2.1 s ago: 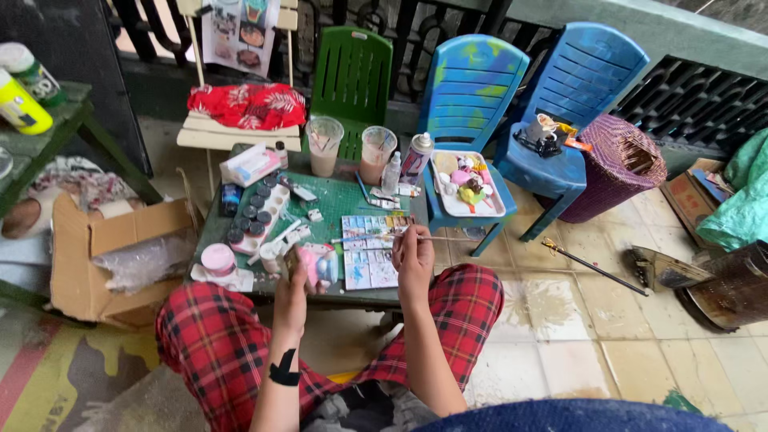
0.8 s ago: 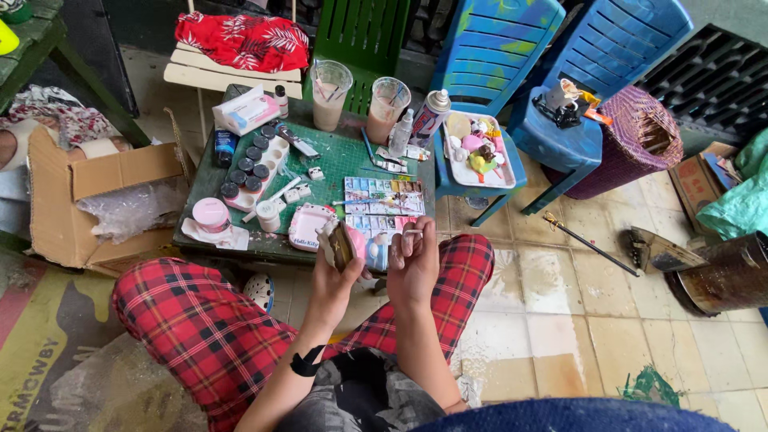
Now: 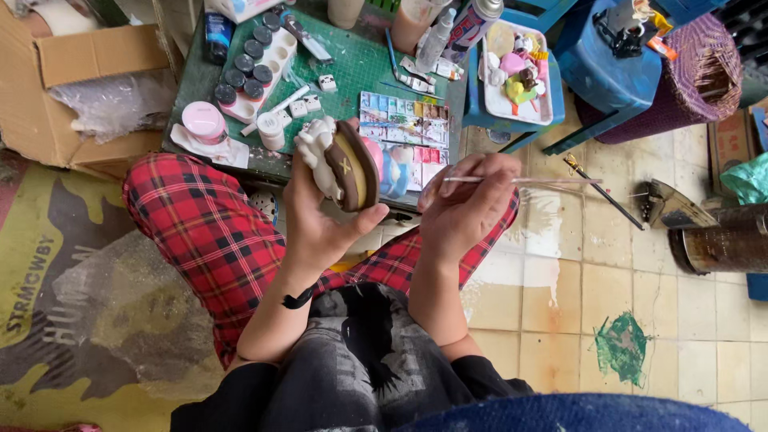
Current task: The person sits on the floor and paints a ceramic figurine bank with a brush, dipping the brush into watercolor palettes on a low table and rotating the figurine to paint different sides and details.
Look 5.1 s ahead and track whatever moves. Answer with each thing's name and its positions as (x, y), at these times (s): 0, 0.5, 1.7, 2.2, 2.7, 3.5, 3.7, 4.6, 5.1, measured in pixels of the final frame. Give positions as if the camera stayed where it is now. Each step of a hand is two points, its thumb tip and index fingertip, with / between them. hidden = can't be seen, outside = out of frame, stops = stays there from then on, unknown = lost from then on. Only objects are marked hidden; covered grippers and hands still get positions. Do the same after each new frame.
pink and blue ceramic figurine bank with brown hat: (354, 166) (378, 196) (371, 183) (372, 182) (371, 181) (314, 144) (275, 125) (270, 98) (271, 100)
long thin brown paintbrush: (522, 180) (541, 203) (503, 143) (511, 153) (514, 160) (456, 108) (422, 90) (412, 91) (419, 89)
left hand: (386, 212)/(338, 136) (407, 244)/(356, 153) (398, 223)/(354, 151) (400, 221)/(357, 151) (399, 223)/(356, 152) (352, 177)/(286, 117) (315, 156)/(240, 105) (307, 128)/(242, 78) (308, 131)/(241, 79)
right hand: (513, 173)/(483, 172) (487, 210)/(471, 201) (425, 163)/(422, 178) (427, 165)/(426, 175) (430, 163)/(428, 174) (437, 94)/(429, 96) (400, 82)/(405, 83) (387, 81)/(391, 80) (390, 82)/(394, 85)

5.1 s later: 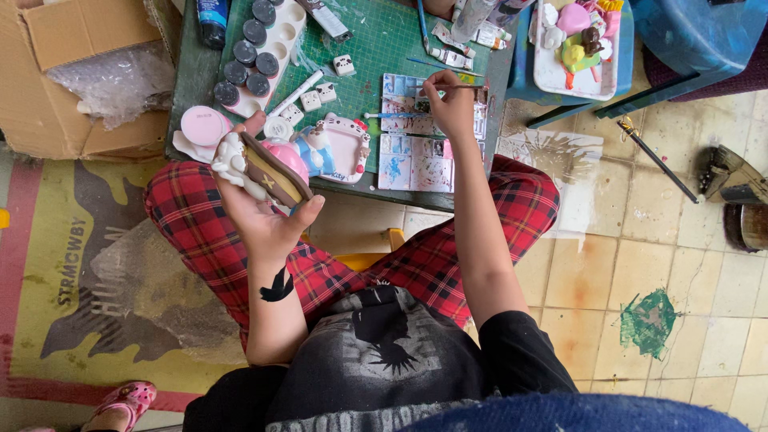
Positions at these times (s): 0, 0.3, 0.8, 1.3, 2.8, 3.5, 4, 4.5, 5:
pink and blue ceramic figurine bank with brown hat: (275, 162) (273, 160) (274, 158) (320, 206) (363, 280) (368, 283) (370, 280) (370, 270) (223, 221)
long thin brown paintbrush: (456, 88) (461, 79) (453, 76) (499, 152) (520, 331) (525, 337) (531, 329) (545, 308) (453, 104)
left hand: (321, 199)/(238, 136) (320, 195)/(238, 134) (320, 191)/(239, 132) (347, 251)/(297, 163) (385, 329)/(346, 240) (388, 332)/(350, 240) (394, 327)/(352, 242) (390, 315)/(350, 231) (181, 269)/(201, 189)
right hand: (422, 78)/(426, 82) (428, 69)/(433, 79) (424, 71)/(431, 77) (465, 148)/(463, 148) (444, 319)/(436, 302) (447, 313)/(441, 298) (456, 315)/(448, 300) (495, 293)/(485, 276) (420, 102)/(428, 102)

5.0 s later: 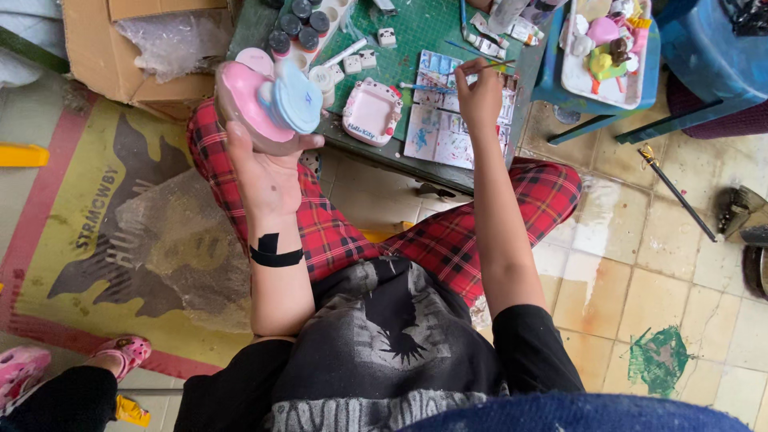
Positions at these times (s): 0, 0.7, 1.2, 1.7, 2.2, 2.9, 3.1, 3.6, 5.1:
pink and blue ceramic figurine bank with brown hat: (270, 106) (315, 106) (373, 128) (388, 148) (398, 155) (397, 157) (397, 157) (399, 156) (389, 141)
long thin brown paintbrush: (485, 67) (496, 61) (508, 199) (502, 193) (508, 196) (511, 198) (512, 198) (514, 198) (557, 192)
left hand: (230, 128)/(253, 81) (283, 136)/(304, 88) (366, 157)/(371, 108) (405, 186)/(370, 134) (413, 195)/(380, 140) (413, 198)/(379, 141) (416, 198)/(391, 145) (414, 196)/(384, 140) (396, 182)/(372, 131)
right hand: (453, 63)/(461, 64) (460, 37)/(464, 42) (461, 170)/(477, 167) (459, 172)/(463, 171) (458, 170)/(464, 172) (460, 170)/(465, 174) (463, 169)/(467, 175) (466, 167)/(469, 173) (518, 151)/(511, 164)

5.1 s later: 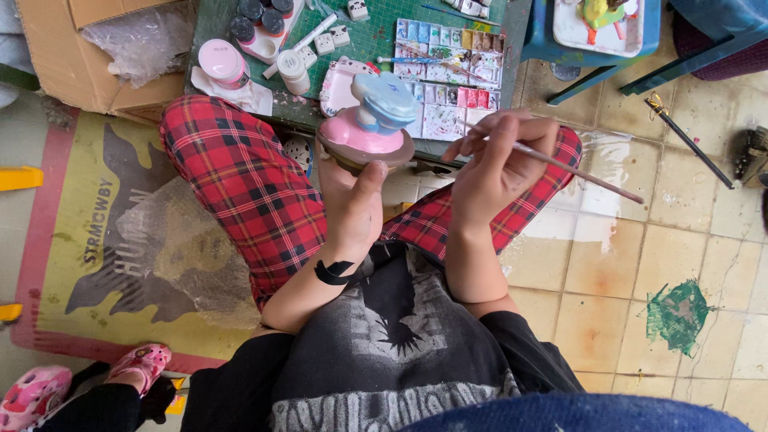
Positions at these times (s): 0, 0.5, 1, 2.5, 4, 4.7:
pink and blue ceramic figurine bank with brown hat: (368, 125) (342, 133) (352, 149) (363, 159) (297, 97) (310, 98)
long thin brown paintbrush: (552, 162) (543, 156) (467, 245) (450, 256) (476, 33) (461, 19)
left hand: (378, 168)/(350, 116) (380, 171)/(310, 103) (379, 185)/(321, 111) (394, 199)/(330, 117) (274, 114)/(266, 71) (291, 121)/(286, 76)
right hand: (506, 122)/(501, 137) (511, 129)/(506, 134) (423, 206)/(447, 205) (402, 198)/(427, 204) (444, 11)/(446, 8) (440, 5)/(440, 7)

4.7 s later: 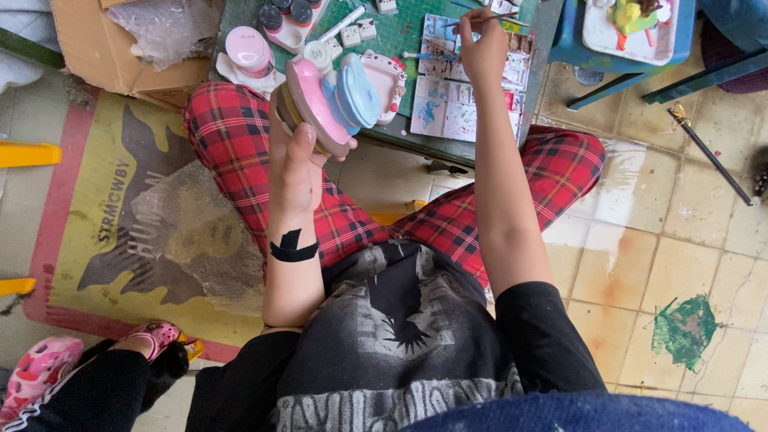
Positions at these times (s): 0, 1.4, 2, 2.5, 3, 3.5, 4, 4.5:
pink and blue ceramic figurine bank with brown hat: (323, 103) (359, 153) (357, 156) (354, 155) (354, 153) (351, 152) stops
long thin brown paintbrush: (482, 20) (483, 240) (472, 242) (464, 245) (466, 256) (464, 259) (452, 252) (448, 256)
left hand: (303, 129)/(300, 79) (383, 182)/(325, 123) (381, 185)/(323, 125) (381, 185)/(320, 126) (378, 184)/(317, 124) (376, 183)/(315, 123) (369, 186)/(314, 123) (368, 187)/(315, 124)
right hand: (461, 5)/(461, 7) (422, 195)/(435, 195) (416, 194)/(428, 193) (415, 194)/(423, 194) (416, 202)/(422, 203) (413, 205)/(419, 203) (408, 202)/(415, 196) (403, 211)/(408, 203)

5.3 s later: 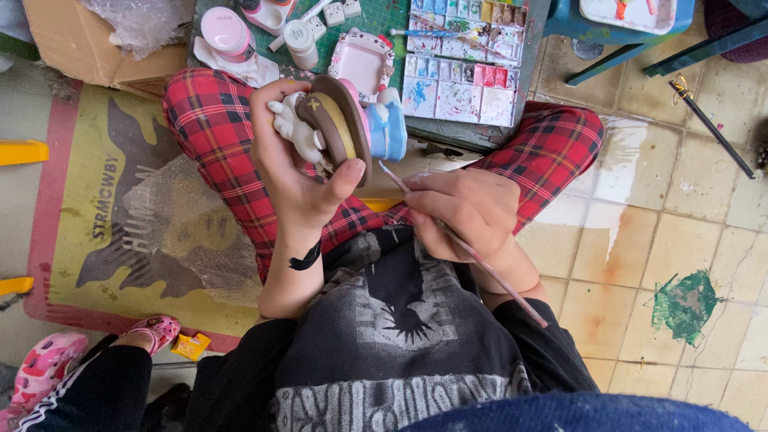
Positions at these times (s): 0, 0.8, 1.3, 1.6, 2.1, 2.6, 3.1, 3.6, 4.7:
pink and blue ceramic figurine bank with brown hat: (337, 125) (339, 122) (347, 106) (378, 128) (386, 135) (390, 161) (392, 169) (398, 170) (400, 173)
long thin brown paintbrush: (462, 244) (452, 236) (582, 189) (560, 196) (522, 231) (499, 250) (509, 252) (515, 243) (518, 246)
left hand: (357, 160)/(303, 97) (360, 158)/(304, 94) (378, 156)/(311, 69) (400, 176)/(346, 80) (397, 169)/(352, 144) (403, 189)/(356, 193) (396, 203)/(367, 207) (398, 198)/(373, 205) (402, 193)/(377, 207)
right hand: (409, 198)/(414, 190) (401, 191)/(405, 182) (561, 165)/(558, 157) (531, 167)/(540, 158) (486, 198)/(512, 191) (472, 229)/(499, 215) (477, 225)/(513, 220) (479, 218)/(514, 209) (480, 215)/(512, 208)

